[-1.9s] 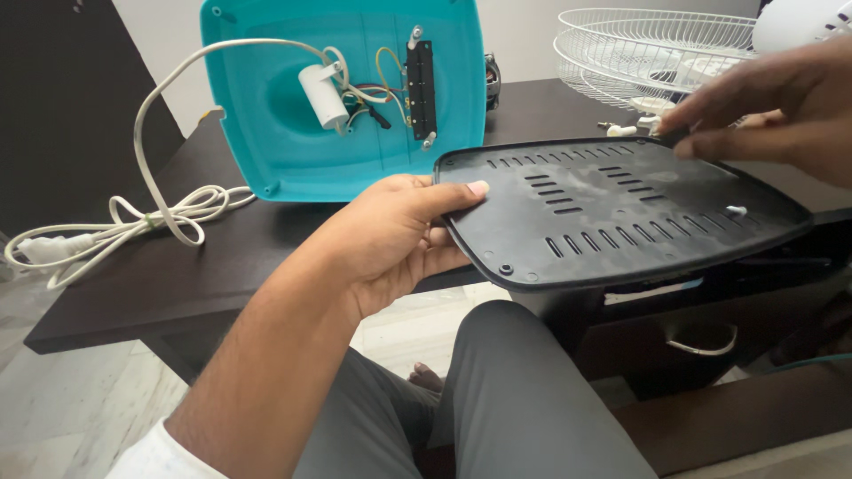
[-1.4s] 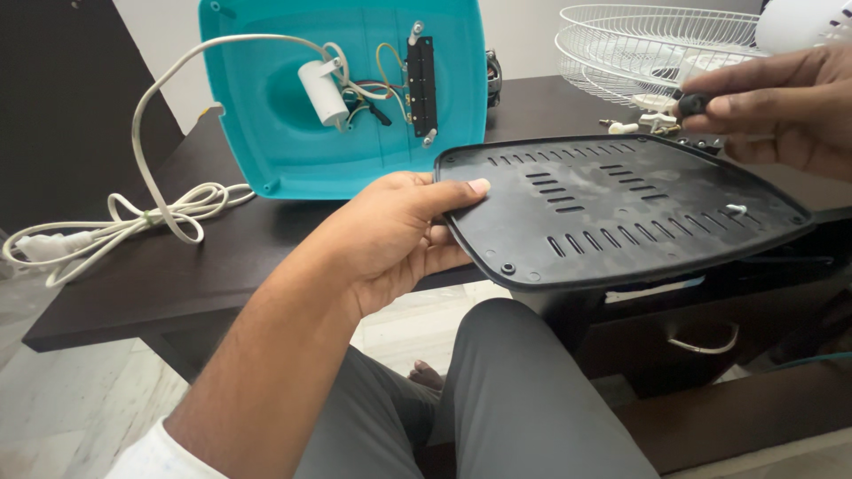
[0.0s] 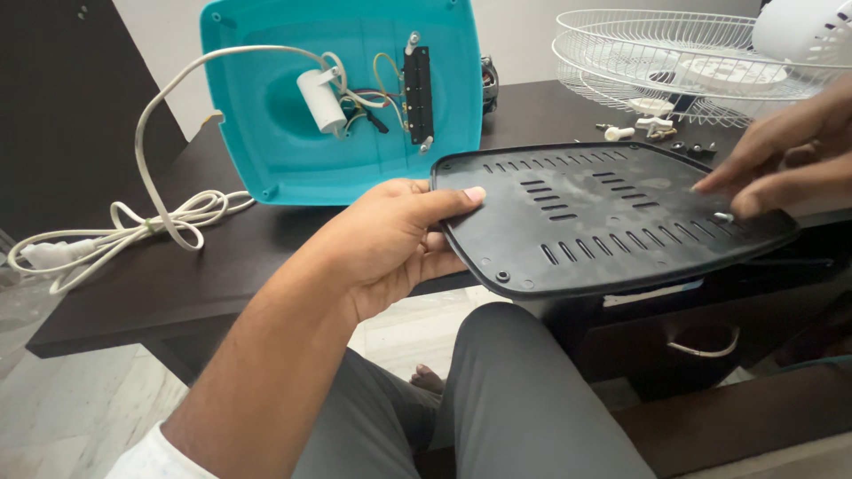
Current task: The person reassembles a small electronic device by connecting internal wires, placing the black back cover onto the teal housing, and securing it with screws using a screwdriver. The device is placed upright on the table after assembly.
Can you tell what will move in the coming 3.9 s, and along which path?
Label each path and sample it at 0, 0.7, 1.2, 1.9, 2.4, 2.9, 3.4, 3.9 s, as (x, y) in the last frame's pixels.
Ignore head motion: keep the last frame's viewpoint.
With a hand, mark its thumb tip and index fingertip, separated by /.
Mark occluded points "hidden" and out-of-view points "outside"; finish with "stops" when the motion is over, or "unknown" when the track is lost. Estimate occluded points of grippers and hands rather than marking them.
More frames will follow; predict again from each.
black vented back cover: (602, 214) (602, 215) (634, 203) (567, 92) (559, 141) stops
small black rubber foot: (696, 150) (696, 150) (696, 150) (696, 150) (696, 150) (696, 150) (695, 110) (693, 78)
small silver screw: (723, 217) (748, 124) hidden hidden hidden (782, 112) (767, 111) (720, 61)
left hand: (476, 191)/(483, 209) (472, 191)/(485, 206) (498, 164)/(504, 183) (420, 121)/(401, 108) (423, 152)/(410, 134) (622, 126)/(619, 115) (664, 169)/(681, 167) (659, 133)/(663, 115)
right hand: (727, 200)/(720, 188) (765, 126)/(743, 134) (737, 162)/(716, 220) (618, 123)/(646, 102) (644, 119)/(656, 126) (749, 134)/(751, 125) (733, 126)/(751, 120) (698, 64)/(700, 58)

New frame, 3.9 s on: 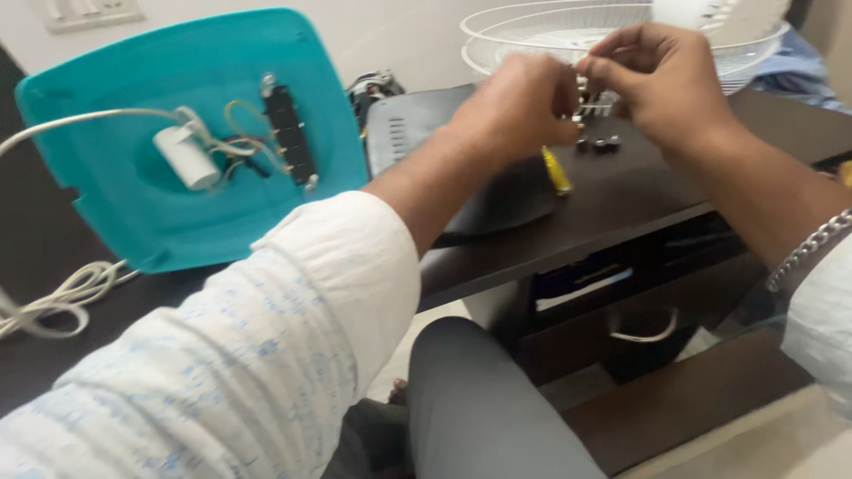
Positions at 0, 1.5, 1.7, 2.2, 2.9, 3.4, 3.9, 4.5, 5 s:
small black rubber foot: (580, 80) (139, 94) (142, 102) (177, 119) (226, 138) (267, 150) (473, 131) (603, 148) (602, 165)
small silver screw: (582, 69) (200, 86) (207, 93) hidden hidden hidden hidden hidden hidden
left hand: (566, 132)/(568, 115) (211, 100)/(198, 67) (214, 104)/(196, 67) (243, 118)/(231, 85) (264, 153)/(270, 114) (291, 152)/(313, 129) (379, 146)/(391, 131) (540, 137)/(545, 114) (467, 128)/(472, 102)
right hand: (589, 63)/(592, 57) (218, 87)/(214, 85) (226, 98)/(221, 96) (236, 109)/(244, 110) (277, 135)/(279, 128) (318, 145)/(313, 126) (504, 135)/(501, 126) (626, 160)/(617, 153) (608, 127)/(620, 127)

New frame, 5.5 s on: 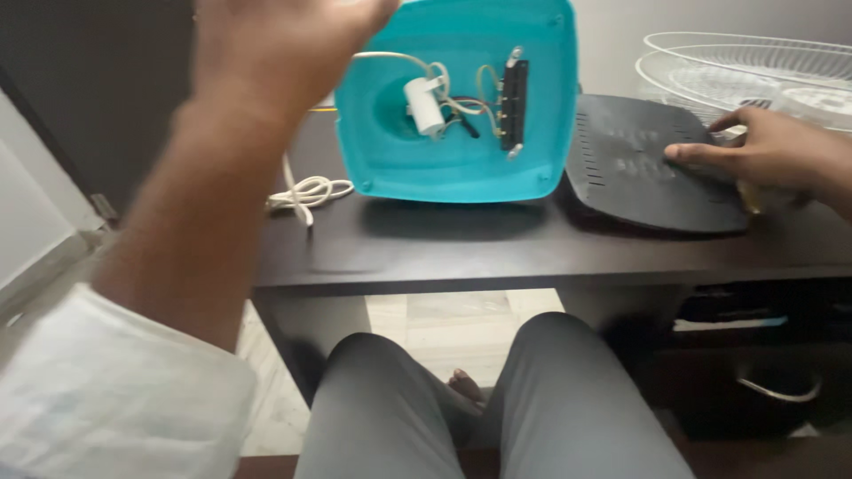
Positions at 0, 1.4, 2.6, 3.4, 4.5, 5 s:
black vented back cover: (646, 162) (602, 99) (534, 110) (521, 120) (481, 93) (479, 101)
white power cord with plug: (300, 196) (281, 207) (220, 210) (228, 204) stops
left hand: (383, 9)/outside (325, 136)/(335, 148) (366, 128)/(367, 142) (308, 57)/(294, 45) (387, 120)/(360, 92) (387, 126)/(357, 93)
right hand: (675, 159)/(730, 129) (697, 7)/(641, 33) (657, 56)/(595, 69) (656, 71)/(616, 80) (620, 89)/(618, 63) (610, 86)/(617, 71)

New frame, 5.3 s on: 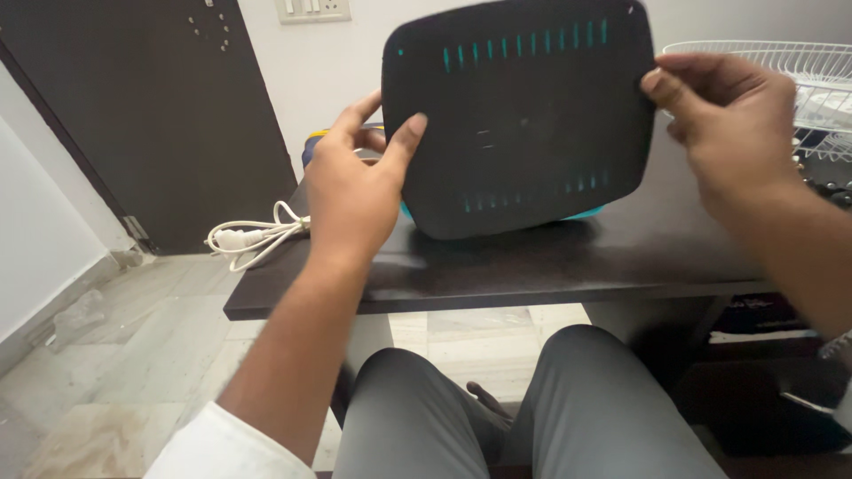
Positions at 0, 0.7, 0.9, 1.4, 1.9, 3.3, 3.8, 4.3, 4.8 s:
black vented back cover: (519, 120) (553, 49) (562, 52) (512, 133) (504, 119) (523, 122) (513, 125) (509, 125) (497, 119)
teal fan base housing: (513, 140) (513, 140) (513, 140) hidden hidden (524, 122) (514, 125) (509, 125) (497, 117)
left hand: (419, 129)/(392, 107) (542, 135)/(494, 105) (446, 99)/(423, 73) (421, 128)/(388, 99) (412, 116)/(378, 103) (440, 114)/(396, 47) (460, 116)/(395, 49) (441, 231)/(378, 58) (432, 219)/(372, 60)
right hand: (652, 80)/(658, 74) (607, 146)/(606, 118) (673, 88)/(668, 58) (646, 66)/(646, 54) (626, 59)/(626, 53) (647, 39)/(642, 40) (598, 67)/(596, 76) (586, 64)/(584, 74) (567, 95)/(587, 73)

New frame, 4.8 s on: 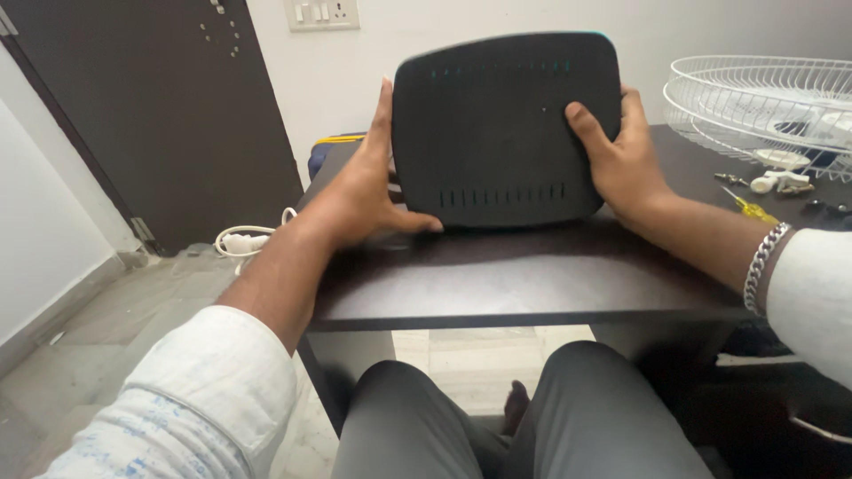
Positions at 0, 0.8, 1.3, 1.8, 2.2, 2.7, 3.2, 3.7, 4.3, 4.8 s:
left hand: (437, 230)/(382, 73) (432, 173)/(375, 76) (401, 141)/(383, 81) (401, 127)/(395, 76) (403, 132)/(396, 80) (393, 126)/(391, 75) (391, 127)/(389, 74) (396, 130)/(383, 74) (398, 131)/(390, 74) (391, 131)/(388, 77)
right hand: (574, 111)/(595, 89) (599, 98)/(625, 45) (622, 92)/(622, 48) (634, 96)/(611, 67) (633, 103)/(631, 40) (625, 111)/(634, 35) (627, 102)/(635, 52) stops

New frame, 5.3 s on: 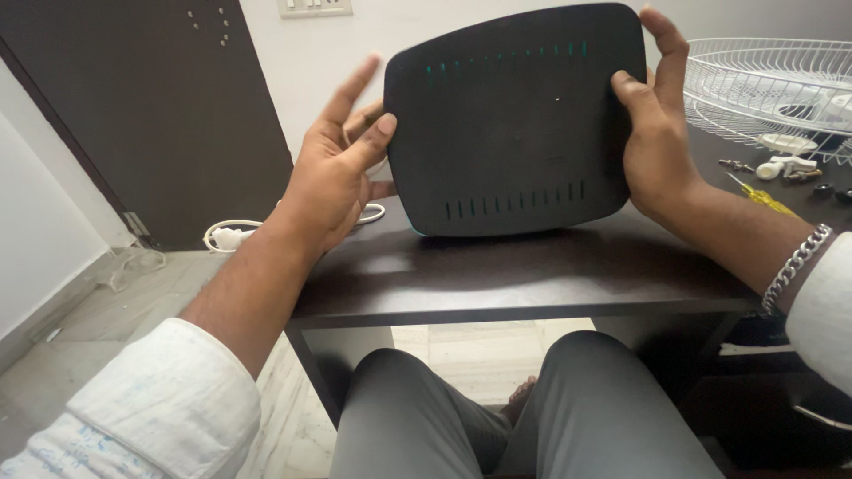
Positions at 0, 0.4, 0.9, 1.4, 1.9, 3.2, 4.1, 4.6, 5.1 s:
black vented back cover: (513, 122) (508, 121) (507, 123) (496, 116) (514, 111) (516, 111) (506, 122) stops
left hand: (390, 120)/(379, 59) (389, 114)/(381, 61) (489, 68)/outside (497, 75)/(430, 39) (506, 74)/(436, 54) (512, 76)/(450, 7) (407, 81)/(390, 45) (387, 77)/(381, 49) (384, 67)/(384, 48)
right hand: (621, 83)/(646, 20) (611, 83)/(640, 19) (607, 88)/(640, 21) (636, 48)/(632, 16) (582, 110)/(579, 99) (598, 107)/(586, 93) (615, 98)/(638, 33) (611, 101)/(636, 29) (627, 88)/(636, 22)

